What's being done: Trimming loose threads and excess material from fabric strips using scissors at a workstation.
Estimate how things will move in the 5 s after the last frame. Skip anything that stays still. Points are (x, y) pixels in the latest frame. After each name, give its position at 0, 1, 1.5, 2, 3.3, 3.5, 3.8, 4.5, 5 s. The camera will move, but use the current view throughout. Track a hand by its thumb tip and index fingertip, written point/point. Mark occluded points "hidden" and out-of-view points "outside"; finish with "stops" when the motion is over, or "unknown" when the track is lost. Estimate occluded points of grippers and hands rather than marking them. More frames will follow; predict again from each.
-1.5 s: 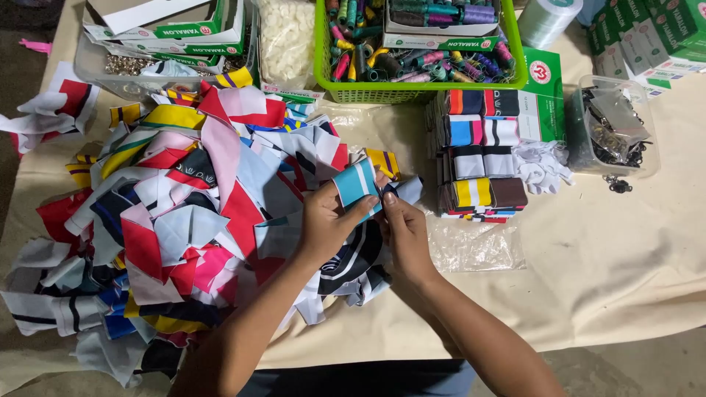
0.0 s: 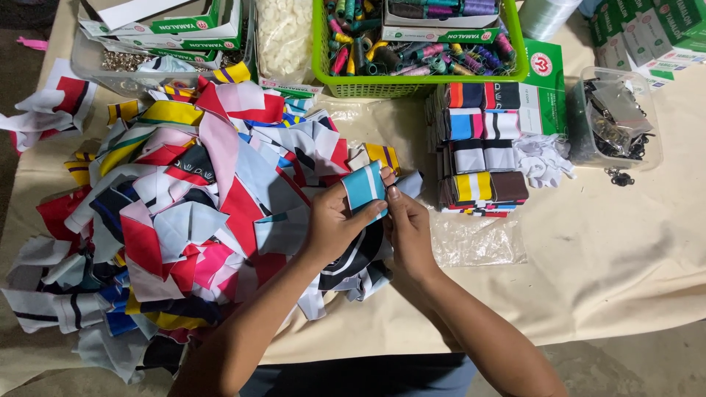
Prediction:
teal fabric strip with white stripes: (365, 190) (370, 192) (371, 193) (358, 179) (356, 132) (355, 133) (356, 132) (342, 162) (343, 173)
small black thread snips: (388, 192) (392, 191) (393, 188) (391, 179) (380, 185) (380, 185) (380, 185) (375, 167) (375, 169)
left hand: (382, 204)/(379, 180) (398, 205)/(388, 196) (394, 211)/(386, 197) (363, 170)/(357, 142) (371, 147)/(367, 147) (369, 147)/(365, 148) (369, 149)/(366, 147) (338, 124)/(327, 111) (323, 130)/(321, 134)
right hand: (392, 187)/(383, 217) (393, 183)/(383, 217) (398, 180)/(380, 212) (393, 177)/(377, 194) (217, 357)/(236, 338) (218, 356)/(228, 351) (229, 349)/(250, 345) (382, 176)/(387, 160) (368, 179)/(381, 164)

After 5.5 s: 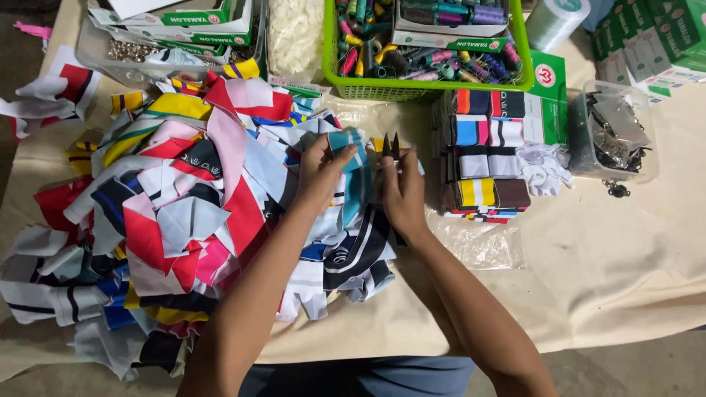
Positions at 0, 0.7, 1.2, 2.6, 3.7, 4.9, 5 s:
teal fabric strip with white stripes: (353, 168) (373, 171) (367, 174) (359, 169) (344, 158) (353, 156) (355, 157)
small black thread snips: (392, 154) (397, 162) (396, 165) (395, 172) (381, 170) stops
left hand: (361, 142)/(353, 137) (366, 152)/(360, 143) (365, 154)/(366, 144) (353, 149)/(361, 147) (350, 149)/(338, 131) (369, 161)/(352, 138) (370, 163)/(354, 138)
right hand: (391, 159)/(385, 159) (378, 174)/(379, 162) (375, 177)/(378, 174) (375, 187)/(376, 177) (388, 169)/(370, 183) (392, 170)/(372, 190) (395, 169)/(372, 188)

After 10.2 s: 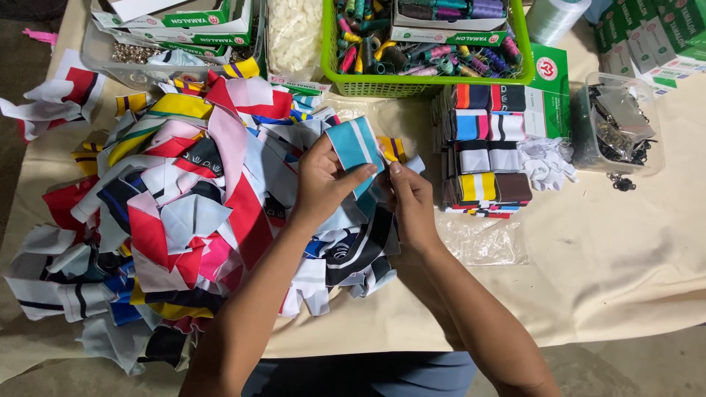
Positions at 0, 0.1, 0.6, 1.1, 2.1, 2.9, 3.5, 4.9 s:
teal fabric strip with white stripes: (356, 156) (352, 154) (373, 171) (387, 181) (369, 179) (354, 176) (349, 158) (359, 161)
small black thread snips: (388, 163) (386, 166) (410, 159) (428, 168) (407, 158) (410, 154) (381, 166) (390, 167)
left hand: (373, 169)/(359, 137) (367, 163)/(353, 133) (386, 191)/(381, 158) (350, 139)/(357, 142) (377, 155)/(360, 186) (361, 145)/(346, 178) (374, 162)/(366, 143) (381, 176)/(371, 152)
right hand: (394, 160)/(378, 188) (392, 159)/(375, 185) (389, 161)/(388, 167) (403, 153)/(406, 170) (385, 164)/(385, 174) (392, 157)/(390, 175) (392, 164)/(376, 195) (399, 167)/(375, 193)

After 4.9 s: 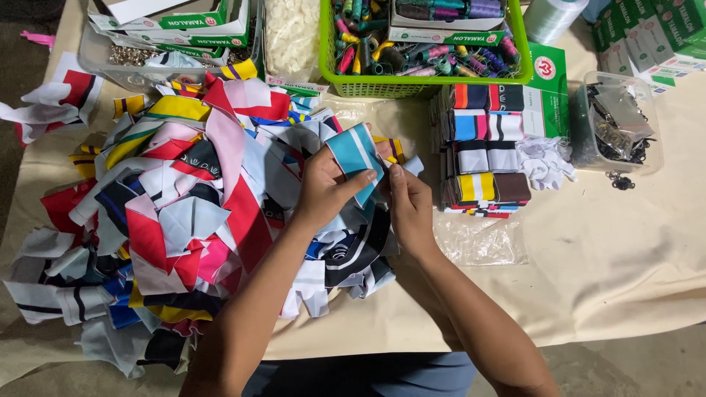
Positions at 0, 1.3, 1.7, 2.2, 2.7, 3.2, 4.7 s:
right hand: (397, 167)/(373, 192) (386, 165)/(376, 195) (385, 160)/(375, 196) (388, 159)/(381, 196) (386, 160)/(376, 194) (390, 157)/(380, 193) (394, 162)/(395, 198)

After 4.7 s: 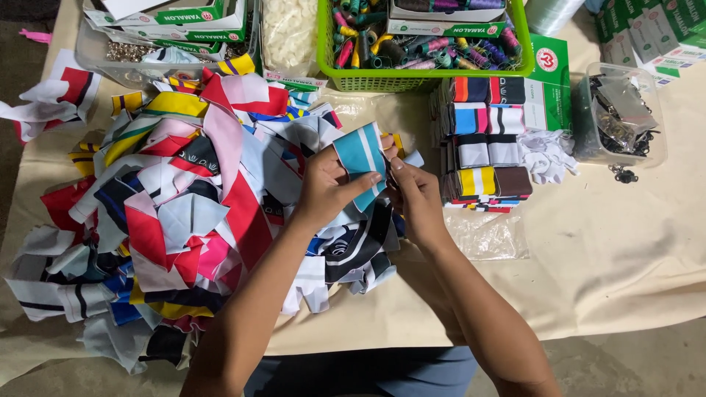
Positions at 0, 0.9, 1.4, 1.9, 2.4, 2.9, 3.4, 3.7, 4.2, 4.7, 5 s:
teal fabric strip with white stripes: (362, 161) (370, 166) (373, 168) (374, 168) (379, 172) (382, 170) (383, 171) (384, 173) (357, 163) (343, 168) (364, 138)
small black thread snips: (390, 168) (396, 162) (399, 159) (399, 158) (403, 157) (407, 157) (408, 158) (408, 158) (394, 152) (390, 154) (393, 159)
left hand: (387, 176)/(382, 149) (392, 182)/(387, 156) (390, 185)/(387, 159) (391, 186)/(388, 161) (394, 192)/(394, 171) (392, 196)/(395, 171) (390, 199)/(394, 175) (385, 203)/(389, 181) (370, 179)/(362, 145) (351, 158)/(344, 145) (369, 138)/(357, 144)
right hand: (394, 158)/(396, 194) (399, 158)/(392, 192) (399, 154)/(391, 187) (404, 159)/(392, 187) (405, 152)/(390, 185) (407, 154)/(391, 184) (407, 151)/(392, 180) (407, 157)/(395, 185) (397, 153)/(380, 174) (385, 180)/(399, 157) (314, 202)/(318, 174)

